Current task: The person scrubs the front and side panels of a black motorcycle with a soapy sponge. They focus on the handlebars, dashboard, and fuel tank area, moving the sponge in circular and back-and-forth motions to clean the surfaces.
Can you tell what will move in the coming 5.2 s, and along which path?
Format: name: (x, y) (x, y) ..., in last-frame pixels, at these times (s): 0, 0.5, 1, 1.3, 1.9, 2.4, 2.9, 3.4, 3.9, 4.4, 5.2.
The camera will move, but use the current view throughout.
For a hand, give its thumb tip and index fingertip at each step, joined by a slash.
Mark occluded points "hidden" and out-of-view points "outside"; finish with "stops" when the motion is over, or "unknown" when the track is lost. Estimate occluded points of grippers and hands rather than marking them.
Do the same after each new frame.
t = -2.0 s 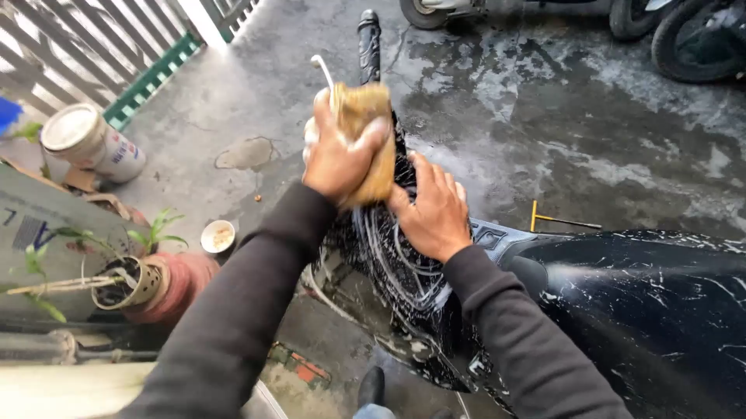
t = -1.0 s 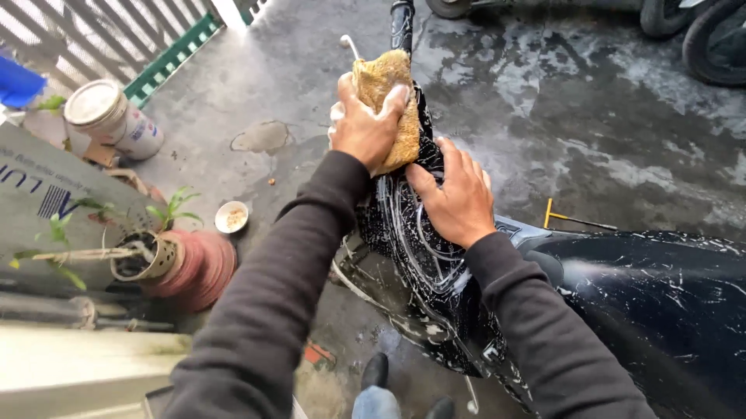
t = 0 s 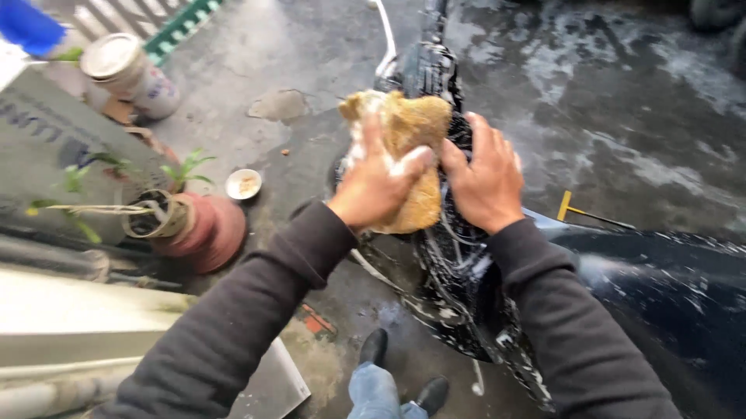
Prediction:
yellow soapy sponge cloth: (402, 157) (409, 147) (411, 112) (401, 135) (398, 87) (396, 78) (399, 72) (401, 49) (366, 108) (386, 121) (370, 147)
left hand: (428, 154)/(375, 98) (434, 138)/(375, 87) (428, 98)/(375, 54) (422, 121)/(376, 69) (399, 60)/(378, 44) (408, 41)/(406, 35) (418, 46)/(419, 50) (418, 42)/(426, 39) (361, 77)/(388, 96) (378, 83)/(392, 67) (377, 138)/(367, 93)
right hand: (444, 143)/(468, 116) (448, 138)/(475, 112) (456, 139)/(480, 113) (454, 140)/(479, 116) (449, 133)/(481, 117) (448, 139)/(478, 121) (371, 105)/(463, 27) (393, 64)/(458, 46) (395, 65)/(454, 44) (398, 67)/(458, 45) (395, 65)/(452, 46)

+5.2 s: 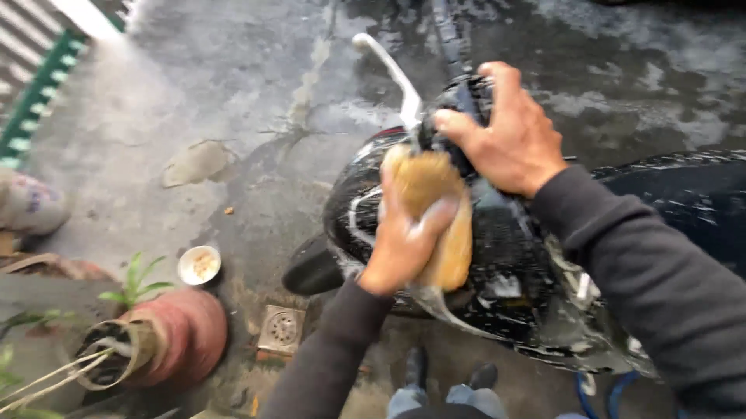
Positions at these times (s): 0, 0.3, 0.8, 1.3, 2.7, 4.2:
yellow soapy sponge cloth: (434, 215) (415, 222) (425, 206) (433, 192) (423, 142) (416, 216)
left hand: (447, 206)/(394, 154) (431, 210)/(402, 158) (439, 194)/(421, 164) (455, 181)/(419, 142) (422, 99)/(424, 66) (419, 207)/(414, 185)
right hand: (439, 120)/(481, 77) (441, 119)/(482, 71) (442, 118)/(484, 75) (443, 120)/(485, 75) (460, 103)/(484, 72) (456, 99)/(482, 73)

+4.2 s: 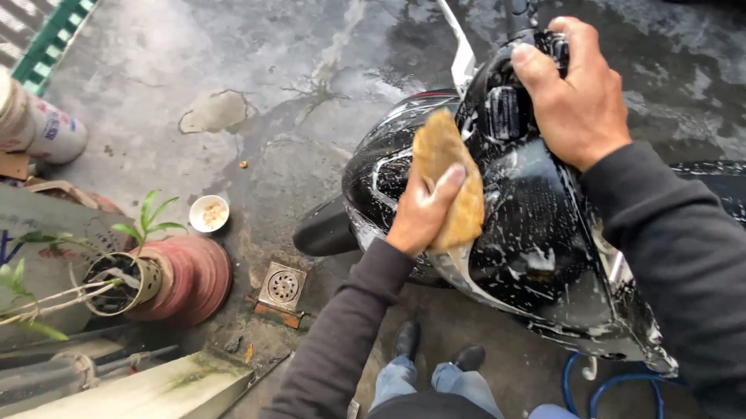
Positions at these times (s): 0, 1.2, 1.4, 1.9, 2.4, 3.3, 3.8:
yellow soapy sponge cloth: (450, 180) (463, 151) (462, 160) (472, 207) (529, 230) (518, 291) (517, 306)
left hand: (457, 168)/(451, 150) (483, 133)/(462, 103) (478, 150)/(447, 106) (499, 199)/(448, 147) (572, 236)/(479, 182) (531, 280)/(443, 262) (508, 297)/(451, 287)
right hand: (522, 53)/(552, 31) (524, 55)/(552, 33) (523, 56)/(551, 33) (519, 61)/(553, 34) (508, 55)/(540, 51) (523, 70)/(560, 30) (518, 61)/(558, 27)

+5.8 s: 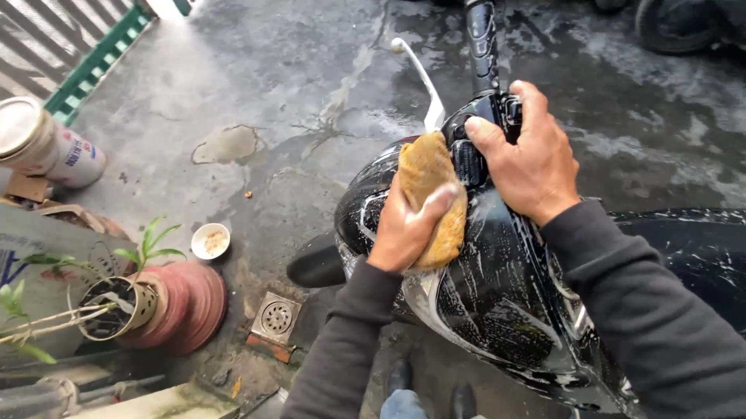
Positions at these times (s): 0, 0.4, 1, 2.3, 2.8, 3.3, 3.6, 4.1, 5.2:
yellow soapy sponge cloth: (434, 199) (444, 193) (426, 211) (517, 233) (561, 334) (567, 332) (587, 343) (594, 373) (616, 359)
left hand: (451, 188)/(437, 161) (464, 188)/(433, 142) (447, 199)/(435, 163) (496, 187)/(501, 124) (551, 225)/(550, 160) (545, 212)/(556, 152) (529, 201)/(538, 156) (519, 197)/(531, 157) (591, 328)/(593, 278)
right hand: (476, 120)/(517, 85) (480, 118)/(522, 83) (484, 119)/(525, 84) (478, 255)/(510, 187) (567, 345)/(580, 315) (588, 327)/(600, 297) (611, 328)/(603, 337) (626, 370)/(616, 336) (629, 373)/(627, 348)

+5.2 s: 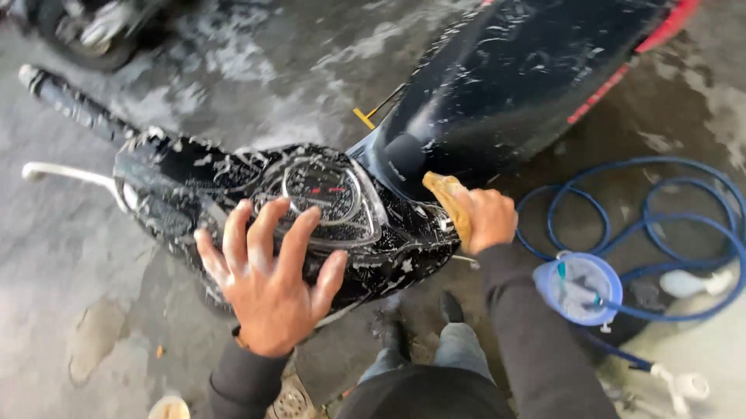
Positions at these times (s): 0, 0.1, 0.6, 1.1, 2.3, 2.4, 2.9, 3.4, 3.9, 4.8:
yellow soapy sponge cloth: (450, 207) (460, 217) (466, 240) (449, 261) (457, 262) (438, 276) (449, 258) (447, 273) (437, 239) (400, 236)
left hand: (343, 248)/(314, 216) (344, 249)/(315, 218) (388, 270)/(351, 230) (386, 264)/(346, 236) (388, 262)/(360, 241) (387, 261)/(361, 241) (388, 264)/(363, 240) (385, 262)/(366, 240) (385, 259)/(367, 237) (374, 263)/(362, 238)
right hand: (462, 208)/(449, 194) (464, 193)/(459, 203) (484, 240)/(484, 214) (451, 262)/(452, 237) (457, 279)/(467, 261) (446, 283)/(453, 251) (461, 270)/(462, 254) (449, 275)/(455, 268) (436, 258)/(448, 232) (419, 215)/(407, 197)

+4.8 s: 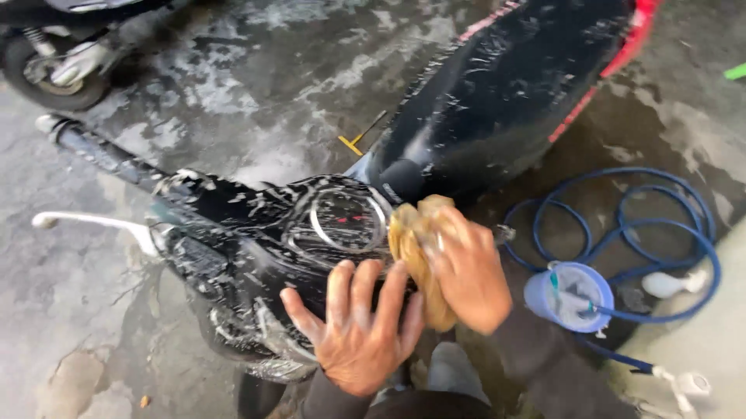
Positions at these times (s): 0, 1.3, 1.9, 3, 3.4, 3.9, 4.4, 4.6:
yellow soapy sponge cloth: (422, 256) (326, 245) (330, 247) (296, 234) (339, 211) (367, 235) (324, 234) (357, 240)
left hand: (413, 286)/(399, 262) (352, 244)/(244, 256) (345, 241)/(241, 256) (337, 237)/(242, 246) (329, 244)/(245, 245) (325, 246)/(243, 246) (326, 248)/(246, 249) (331, 248)/(249, 248)
right hand: (439, 234)/(425, 217) (319, 245)/(287, 206) (322, 247)/(286, 197) (286, 227)/(262, 165) (324, 196)/(309, 158) (356, 225)/(337, 180) (310, 228)/(290, 173) (341, 245)/(310, 188)

